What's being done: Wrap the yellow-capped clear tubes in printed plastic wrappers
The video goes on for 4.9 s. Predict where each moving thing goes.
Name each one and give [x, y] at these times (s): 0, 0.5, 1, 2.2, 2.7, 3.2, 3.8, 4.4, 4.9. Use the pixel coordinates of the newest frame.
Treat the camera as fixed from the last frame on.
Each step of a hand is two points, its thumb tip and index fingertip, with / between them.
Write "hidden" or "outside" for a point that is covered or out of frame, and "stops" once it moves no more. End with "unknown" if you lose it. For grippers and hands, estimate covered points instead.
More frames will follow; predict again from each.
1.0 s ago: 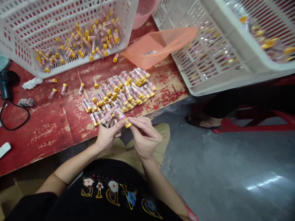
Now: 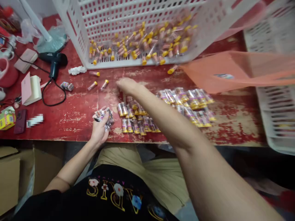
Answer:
yellow-capped clear tube: [136, 102] [152, 132] [213, 156] [240, 166] [267, 172] [234, 163] [221, 158] [221, 134] hidden
bunch of printed plastic wrappers: [104, 118] [129, 126] [169, 135] [189, 146] [209, 144] [191, 145] [185, 143] [169, 136] [130, 126]
left hand: [110, 112]/[106, 108] [138, 116]/[134, 115] [201, 144]/[178, 137] [224, 145]/[197, 141] [254, 167]/[216, 151] [238, 170]/[211, 138] [231, 168]/[200, 134] [199, 142]/[183, 125] [132, 114]/[136, 112]
right hand: [118, 89]/[116, 89] [141, 124]/[141, 124] [194, 143]/[184, 139] [223, 172]/[239, 158] [239, 176]/[254, 160] [222, 170]/[237, 167] [214, 166]/[227, 162] [224, 143]/[223, 138] unknown

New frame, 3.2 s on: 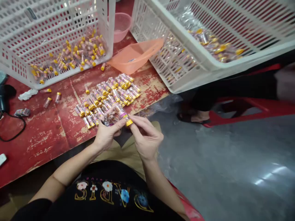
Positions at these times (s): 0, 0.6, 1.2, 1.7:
yellow-capped clear tube: [124, 117] [121, 117] [131, 102] hidden
bunch of printed plastic wrappers: [111, 117] [109, 118] [105, 118] [84, 124]
left hand: [128, 120]/[121, 108] [126, 120]/[118, 108] [115, 113]/[113, 107] [80, 114]/[85, 111]
right hand: [130, 124]/[130, 118] [129, 124]/[128, 118] [137, 107]/[137, 104] unknown

